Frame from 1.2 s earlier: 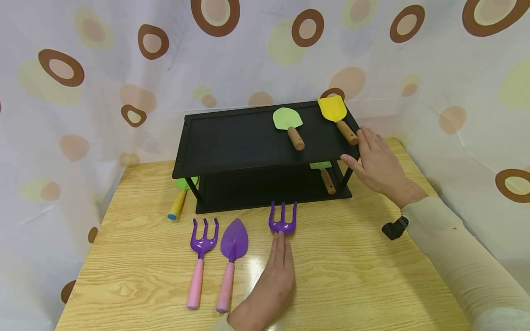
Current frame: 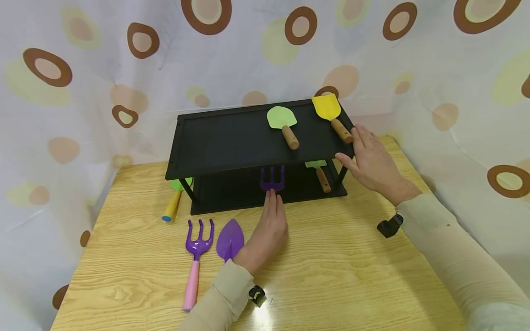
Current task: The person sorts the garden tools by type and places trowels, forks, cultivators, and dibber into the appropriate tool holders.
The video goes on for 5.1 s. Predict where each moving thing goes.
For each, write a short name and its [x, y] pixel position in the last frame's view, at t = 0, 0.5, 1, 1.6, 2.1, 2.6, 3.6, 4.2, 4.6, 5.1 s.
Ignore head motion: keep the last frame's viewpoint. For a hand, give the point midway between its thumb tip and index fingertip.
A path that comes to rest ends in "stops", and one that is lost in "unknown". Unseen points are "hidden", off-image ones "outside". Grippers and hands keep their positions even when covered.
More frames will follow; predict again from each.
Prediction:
purple garden fork with pink handle: [272, 188] [272, 180] [273, 174] [274, 171] [275, 171] [276, 178] stops
left hand: [286, 204] [288, 192] [291, 189] [292, 185] [296, 188] [288, 195] [254, 211] [236, 222] [232, 237] [237, 253]

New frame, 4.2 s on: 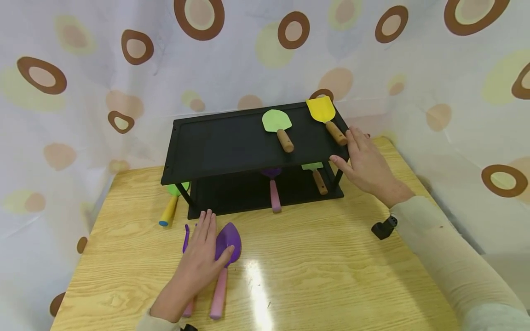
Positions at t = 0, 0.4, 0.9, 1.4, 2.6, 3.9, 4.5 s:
purple trowel with pink handle: [226, 263] [226, 263] [226, 263] [226, 263] [226, 259] [224, 223] [230, 201]
left hand: [232, 226] [229, 241] [234, 257] [241, 269] [229, 274] [228, 241] [229, 218]

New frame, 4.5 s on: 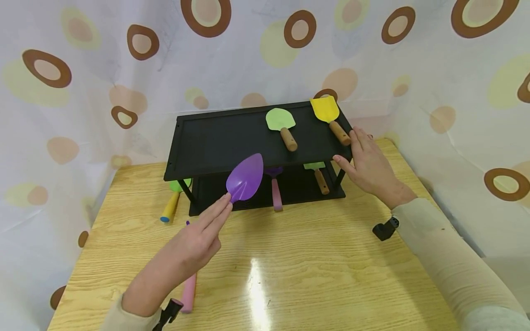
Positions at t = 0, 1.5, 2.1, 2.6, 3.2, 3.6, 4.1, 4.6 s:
purple trowel with pink handle: [234, 198] [224, 133] [229, 132] [231, 129] [229, 134] stops
left hand: [231, 215] [236, 148] [244, 147] [246, 141] [239, 146] [224, 155] [212, 173] [205, 192]

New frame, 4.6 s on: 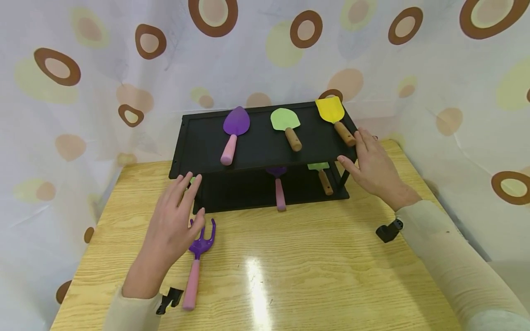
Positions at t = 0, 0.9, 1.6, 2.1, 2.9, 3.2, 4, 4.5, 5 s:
purple garden fork with pink handle: [198, 255] [198, 255] [198, 255] [200, 249] [200, 250] [201, 248] [206, 233] [218, 213] [227, 201]
left hand: [210, 191] [208, 235] [213, 260] [215, 266] [208, 267] [204, 264] [210, 251] [221, 231] [230, 219]

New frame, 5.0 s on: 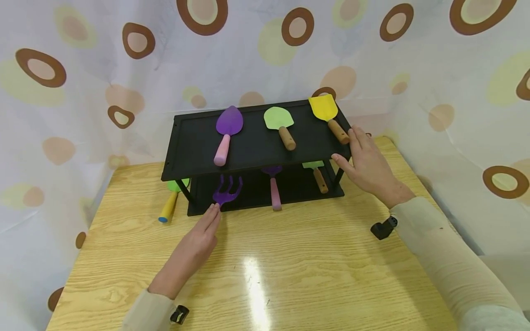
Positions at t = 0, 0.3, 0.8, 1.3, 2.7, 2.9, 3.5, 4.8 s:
purple garden fork with pink handle: [221, 202] [223, 195] [226, 182] [225, 177] hidden hidden [226, 180] [226, 180]
left hand: [225, 220] [230, 212] [234, 197] [237, 190] [244, 186] [244, 187] [234, 194] [174, 214]

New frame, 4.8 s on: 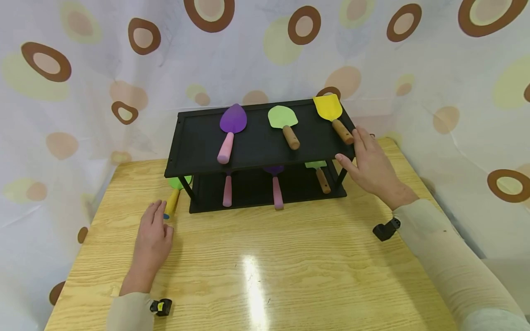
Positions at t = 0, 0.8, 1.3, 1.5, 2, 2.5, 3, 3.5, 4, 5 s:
green trowel with yellow handle: [176, 188] [176, 188] [177, 185] [177, 186] [174, 188] [166, 185] [157, 174] [151, 159] [155, 142] [187, 137]
left hand: [176, 211] [187, 199] [190, 195] [190, 194] [187, 195] [179, 195] [170, 186] [163, 174] [164, 159] [197, 154]

